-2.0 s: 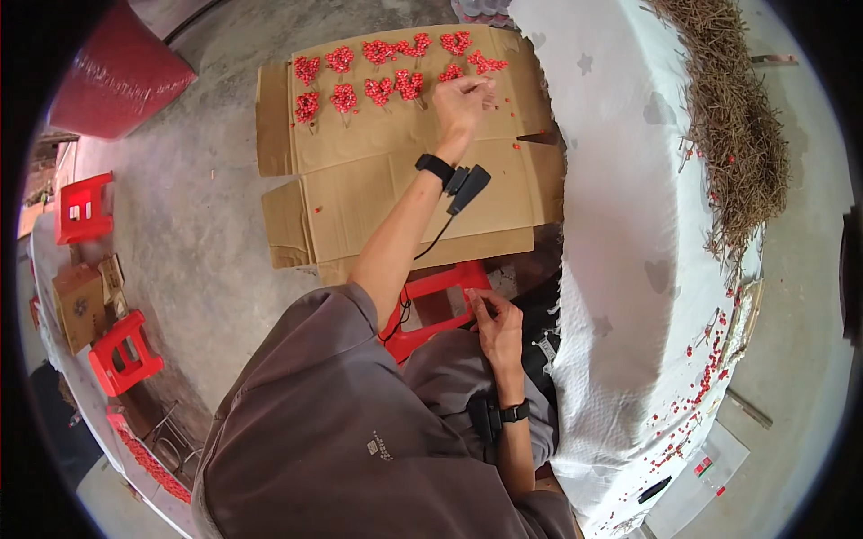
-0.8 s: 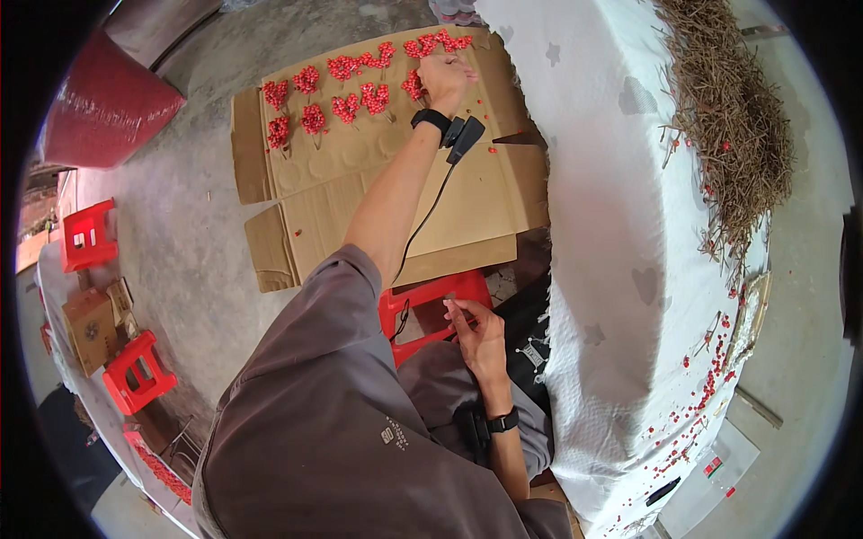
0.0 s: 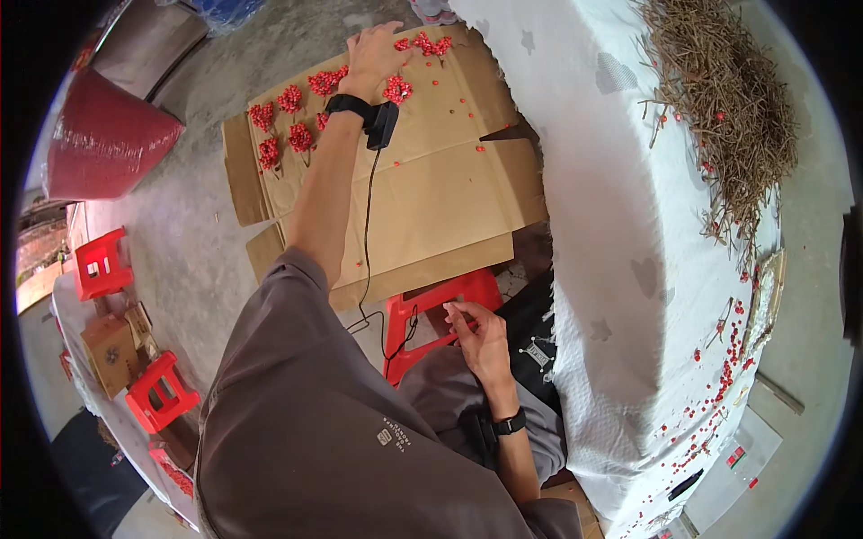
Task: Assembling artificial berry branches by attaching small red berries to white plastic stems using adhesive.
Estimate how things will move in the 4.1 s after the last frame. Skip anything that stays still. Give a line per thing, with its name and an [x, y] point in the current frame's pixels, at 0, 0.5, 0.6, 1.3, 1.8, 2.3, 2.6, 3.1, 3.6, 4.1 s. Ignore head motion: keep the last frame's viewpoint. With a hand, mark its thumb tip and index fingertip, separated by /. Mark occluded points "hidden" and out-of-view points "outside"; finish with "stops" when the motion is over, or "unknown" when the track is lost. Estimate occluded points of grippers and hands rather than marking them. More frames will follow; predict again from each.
left hand: [411, 48]/[398, 20] [405, 58]/[398, 37] [403, 57]/[396, 38] [443, 56]/[424, 31] [438, 59]/[420, 40] [456, 172]/[435, 149] [550, 305]/[552, 278] [751, 332]/[774, 291] [736, 142]/[729, 96] [806, 151]/[801, 141]
right hand: [451, 311]/[450, 305] [449, 310]/[450, 304] [450, 310]/[451, 305] [452, 311]/[453, 307] [451, 311]/[452, 305] [456, 310]/[455, 304] [550, 392]/[540, 374] [658, 459]/[658, 446] [681, 456]/[682, 440] [671, 466]/[671, 451]

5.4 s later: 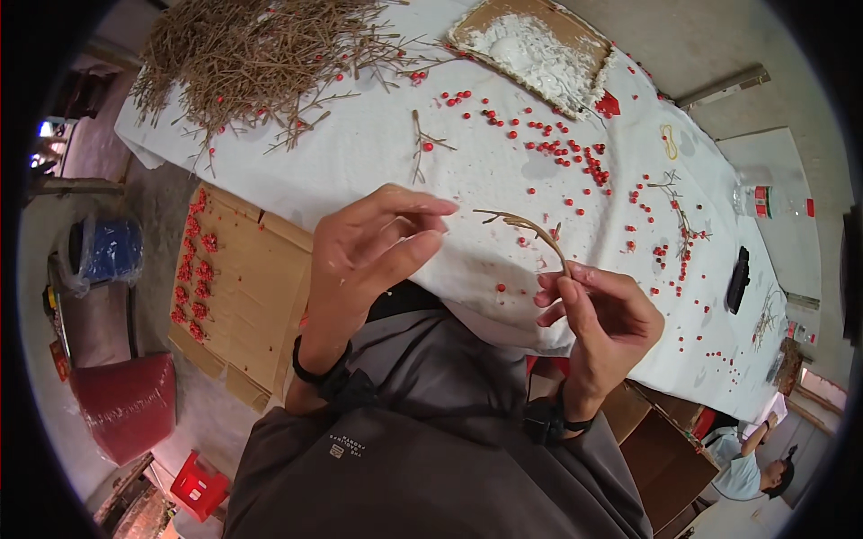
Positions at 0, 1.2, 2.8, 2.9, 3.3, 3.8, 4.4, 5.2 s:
brown forked plastic stem: [527, 225] [601, 68] [555, 86] [555, 86] [553, 83] [569, 53] [523, 38] [541, 66]
brown forked plastic stem: [533, 228] [604, 69] [559, 87] [559, 87] [557, 85] [573, 52] [523, 38] [545, 69]
left hand: [448, 247]/[458, 225] [374, 159]/[383, 167] [361, 168]/[370, 178] [362, 167]/[370, 177] [364, 165]/[370, 175] [361, 164]/[371, 176] stops
right hand: [559, 285]/[566, 267] [621, 72]/[621, 76] [594, 105]/[584, 87] [594, 105]/[583, 87] [591, 96]/[581, 82] [597, 43]/[592, 45] [539, 23]/[538, 19] [584, 71]/[575, 67]

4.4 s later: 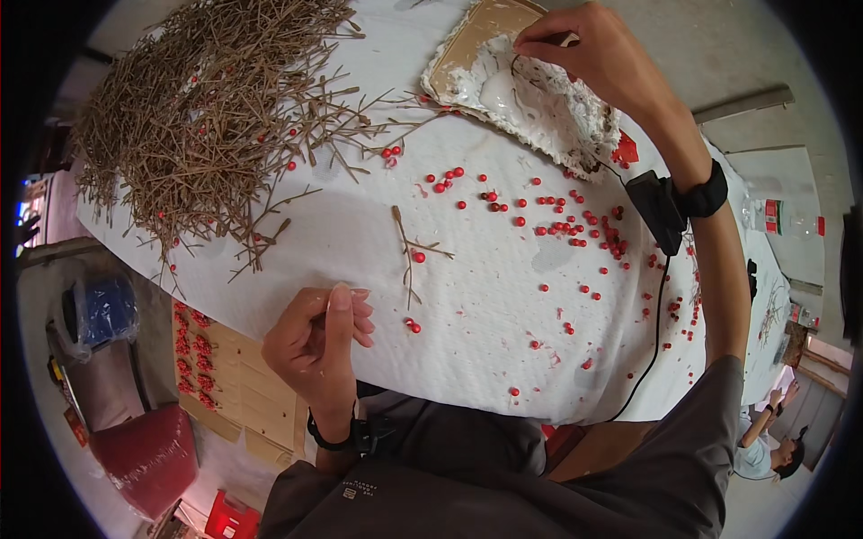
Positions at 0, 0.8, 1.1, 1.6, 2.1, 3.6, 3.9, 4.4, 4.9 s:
brown forked plastic stem: [515, 70] [542, 109] [555, 104] [648, 192] [621, 165] [499, 116] [495, 115] stops
brown forked plastic stem: [515, 70] [548, 113] [561, 105] [656, 195] [635, 174] [616, 153] [624, 163] [631, 125] [615, 117]
left hand: [333, 287]/[352, 296] [335, 286]/[349, 292] [335, 283]/[352, 288] [651, 234]/[657, 222] [578, 165]/[604, 165] [502, 142]/[514, 162] [500, 149]/[515, 159] [500, 145]/[511, 156] [493, 140]/[505, 156]
right hand: [536, 49]/[533, 41] [597, 114]/[585, 108] [609, 106]/[599, 95] [666, 211]/[688, 192] [660, 234]/[671, 214] [653, 188]/[642, 161] [676, 196]/[661, 170] [667, 145]/[656, 140] [649, 145]/[640, 144]

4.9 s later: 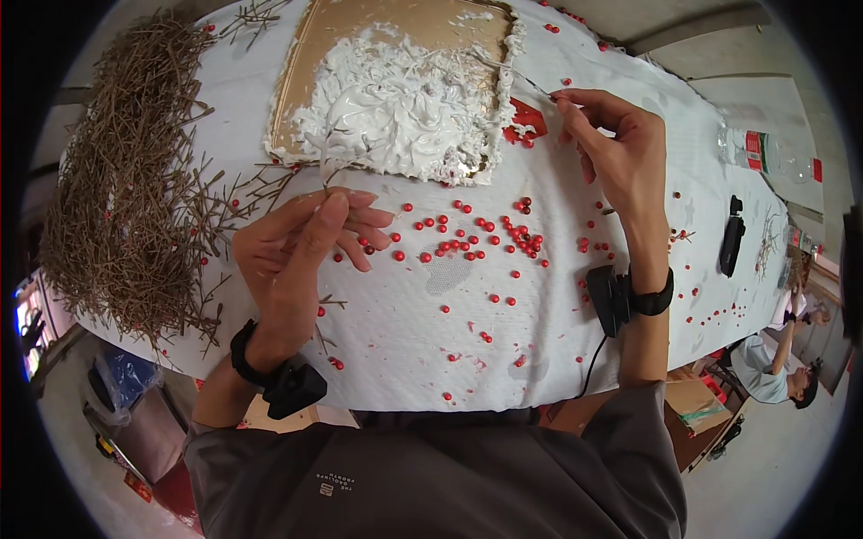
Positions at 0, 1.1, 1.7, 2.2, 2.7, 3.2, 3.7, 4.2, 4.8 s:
brown forked plastic stem: [328, 162] [334, 159] [344, 156] [356, 163] [357, 155] [386, 173] [395, 190] [408, 195] [406, 184]
brown forked plastic stem: [520, 77] [533, 92] [530, 94] [559, 93] [464, 181] [494, 135] [458, 180] [478, 160] [471, 166]
left hand: [331, 202]/[364, 196] [344, 203]/[370, 194] [344, 197]/[374, 192] [348, 212]/[375, 204] [353, 202]/[394, 220] [358, 217]/[381, 219] [367, 223]/[394, 213] [386, 235]/[403, 230] [384, 230]/[396, 211]
right hand: [569, 104]/[562, 101] [584, 110]/[577, 106] [569, 121]/[570, 108] [606, 111]/[611, 118] [490, 212]/[509, 223] [541, 171]/[552, 164] [511, 179]/[506, 183] [535, 149]/[523, 153] [532, 194]/[546, 201]

